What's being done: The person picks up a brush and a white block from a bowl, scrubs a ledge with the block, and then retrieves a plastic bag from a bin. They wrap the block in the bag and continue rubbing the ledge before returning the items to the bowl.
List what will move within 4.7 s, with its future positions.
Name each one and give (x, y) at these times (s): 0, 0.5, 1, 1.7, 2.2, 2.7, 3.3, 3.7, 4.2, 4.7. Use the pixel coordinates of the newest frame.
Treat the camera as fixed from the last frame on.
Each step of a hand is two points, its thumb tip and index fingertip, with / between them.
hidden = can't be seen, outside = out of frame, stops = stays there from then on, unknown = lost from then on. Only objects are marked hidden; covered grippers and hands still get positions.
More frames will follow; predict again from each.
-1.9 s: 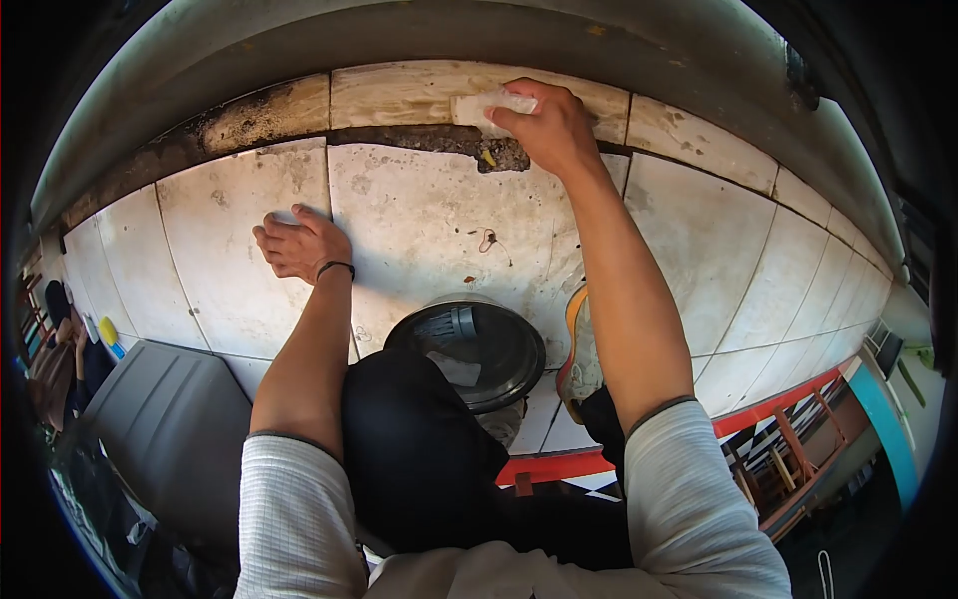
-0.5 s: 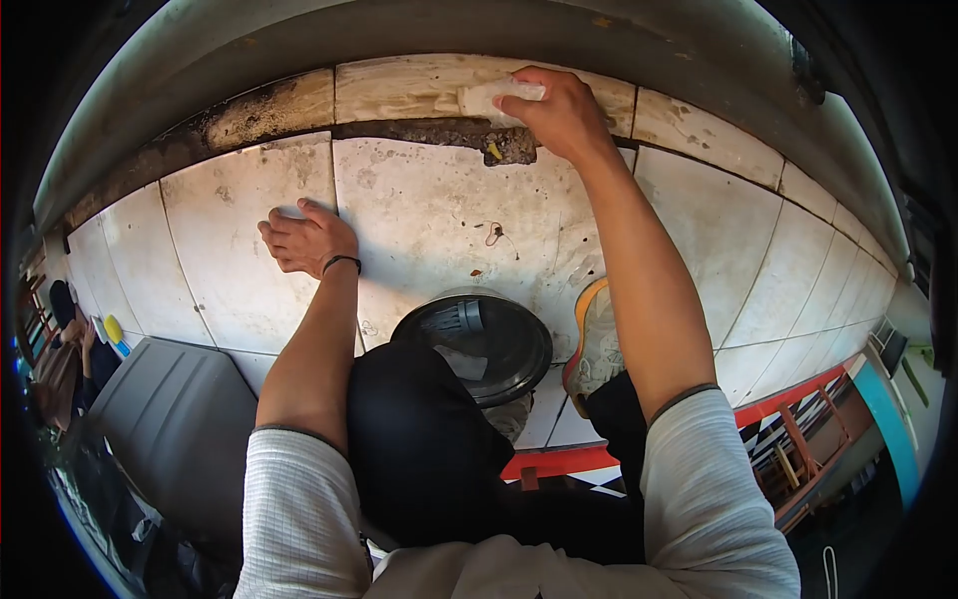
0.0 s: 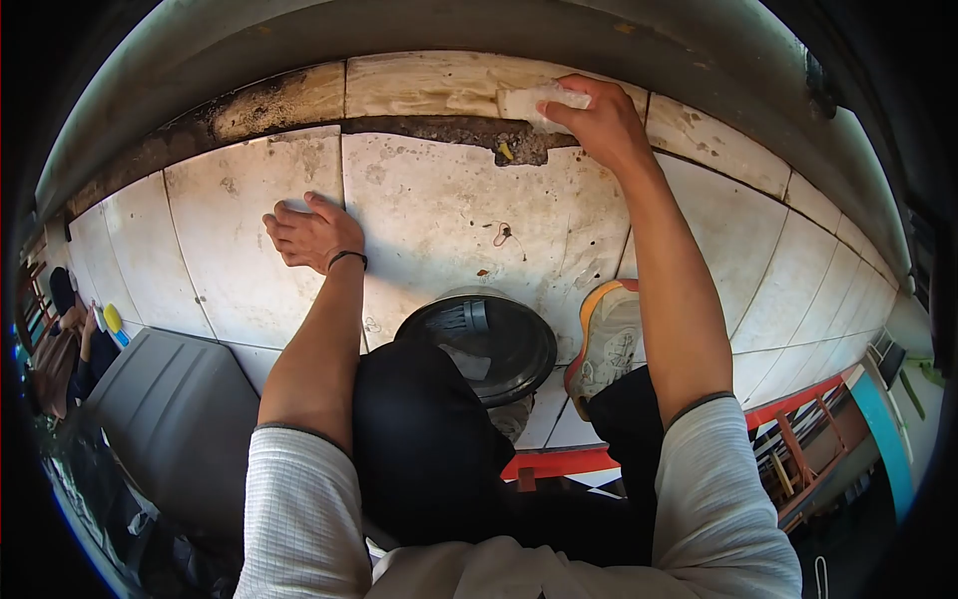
white block wrapped in clear plastic bag: (539, 102) (530, 104) (613, 112) (633, 130) (660, 129) (645, 131) (629, 132) (625, 130) (608, 127) (571, 119)
right hand: (546, 106)/(558, 87) (531, 109)/(546, 89) (614, 118)/(632, 96) (637, 135)/(654, 119) (663, 136)/(678, 116) (662, 144)/(654, 112) (645, 136)/(628, 117) (634, 131)/(621, 111) (621, 133)/(607, 112) (581, 122)/(563, 105)

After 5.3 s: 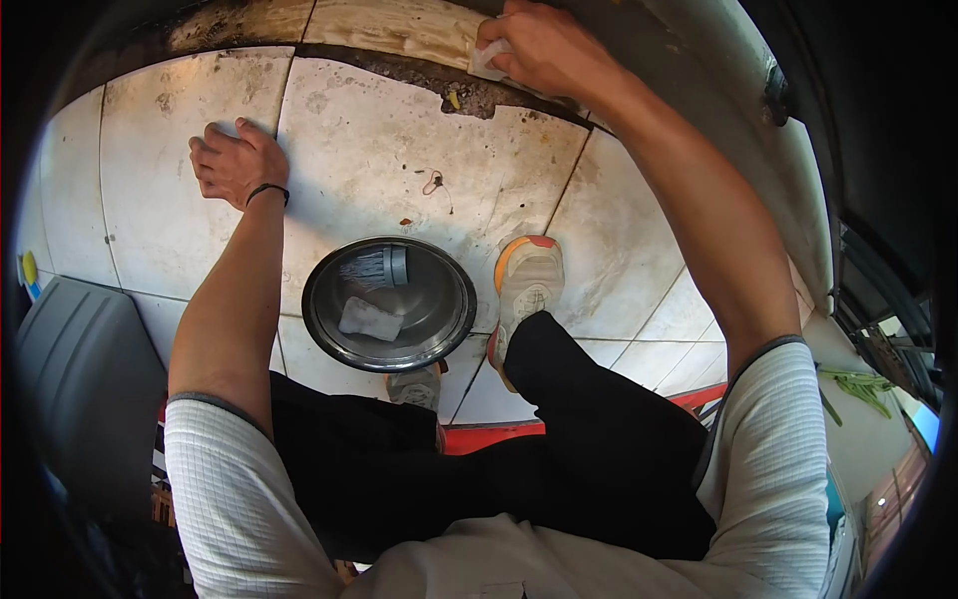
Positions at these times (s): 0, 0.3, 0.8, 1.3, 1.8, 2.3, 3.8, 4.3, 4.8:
white block wrapped in clear plastic bag: (491, 58) (621, 109) (599, 98) (582, 86) (603, 102) (595, 95) (654, 137) (641, 128) (615, 118)
right hand: (505, 62)/(493, 45) (617, 110)/(631, 100) (605, 100)/(616, 96) (578, 89)/(589, 85) (614, 102)/(620, 103) (593, 95)/(605, 103) (654, 139)/(659, 134) (652, 133)/(651, 122) (631, 125)/(637, 118)

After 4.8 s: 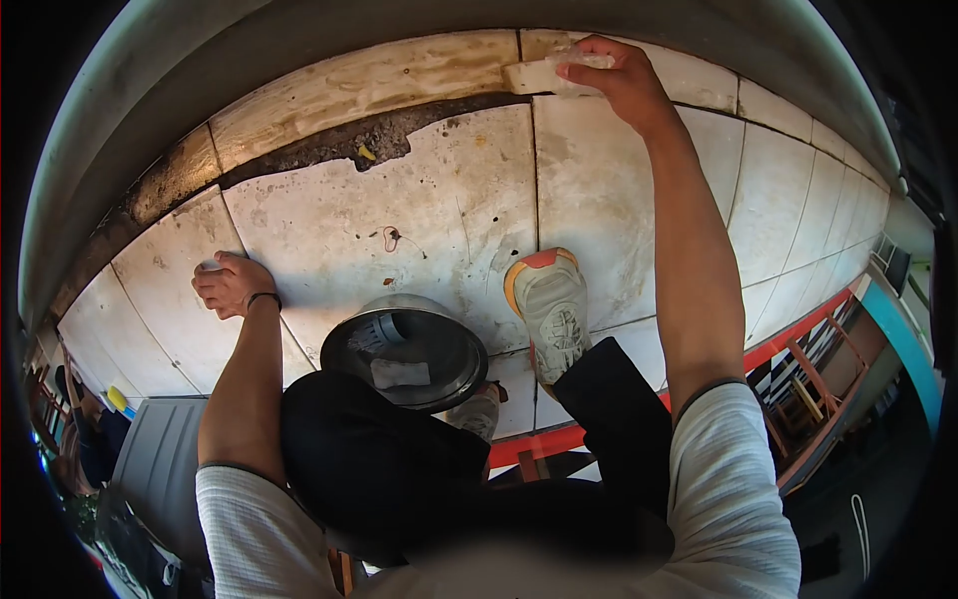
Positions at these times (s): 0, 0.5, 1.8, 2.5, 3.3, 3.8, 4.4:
white block wrapped in clear plastic bag: (554, 72) (592, 71) (517, 69) (455, 74) (526, 99) (409, 381) (420, 378)
left hand: (217, 253)/(201, 270) (217, 256)/(200, 273) (219, 253)/(201, 269) (220, 252)/(200, 267) (220, 251)/(199, 268) (241, 319)/(227, 315) (278, 386)/(267, 392)
right hand: (573, 72)/(583, 58) (594, 71)/(600, 60) (510, 77)/(533, 55) (464, 79)/(482, 52) (551, 119)/(534, 78) (437, 392)/(415, 376) (425, 383)/(412, 355)

